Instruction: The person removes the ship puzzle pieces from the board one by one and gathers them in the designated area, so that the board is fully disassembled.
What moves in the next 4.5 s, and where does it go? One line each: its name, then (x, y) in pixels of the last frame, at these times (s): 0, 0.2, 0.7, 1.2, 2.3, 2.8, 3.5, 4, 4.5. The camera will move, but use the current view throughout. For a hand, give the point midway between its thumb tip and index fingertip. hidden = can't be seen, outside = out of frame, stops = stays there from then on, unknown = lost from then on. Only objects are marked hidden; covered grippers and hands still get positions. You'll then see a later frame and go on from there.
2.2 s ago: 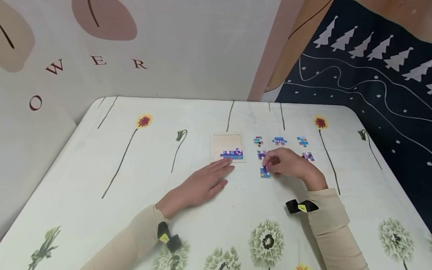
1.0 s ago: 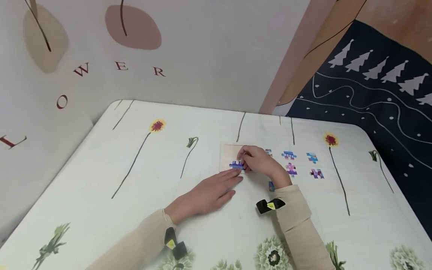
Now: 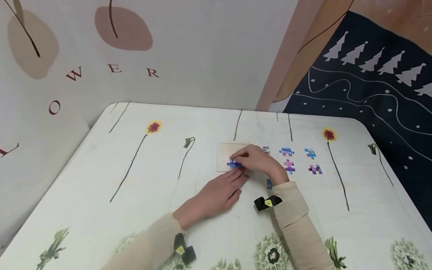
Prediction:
blue and purple puzzle edge piece: (234, 164) (233, 164) (233, 163) (233, 163) (251, 154) (290, 176) (293, 184) stops
right hand: (227, 159) (226, 159) (226, 159) (228, 160) (249, 151) (286, 171) (289, 180) stops

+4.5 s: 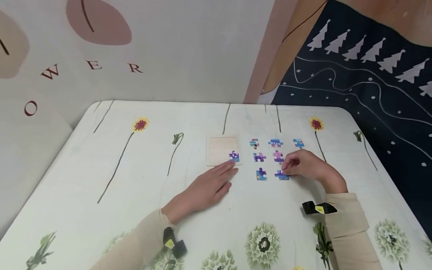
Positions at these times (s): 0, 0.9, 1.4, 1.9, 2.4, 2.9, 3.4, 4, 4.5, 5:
purple and blue puzzle corner piece: (234, 157) (234, 158) (234, 158) (234, 157) (233, 157) (233, 156) (273, 160) (307, 175) stops
right hand: (276, 172) (227, 157) (226, 158) (227, 158) (229, 157) (230, 152) (269, 155) (304, 170) stops

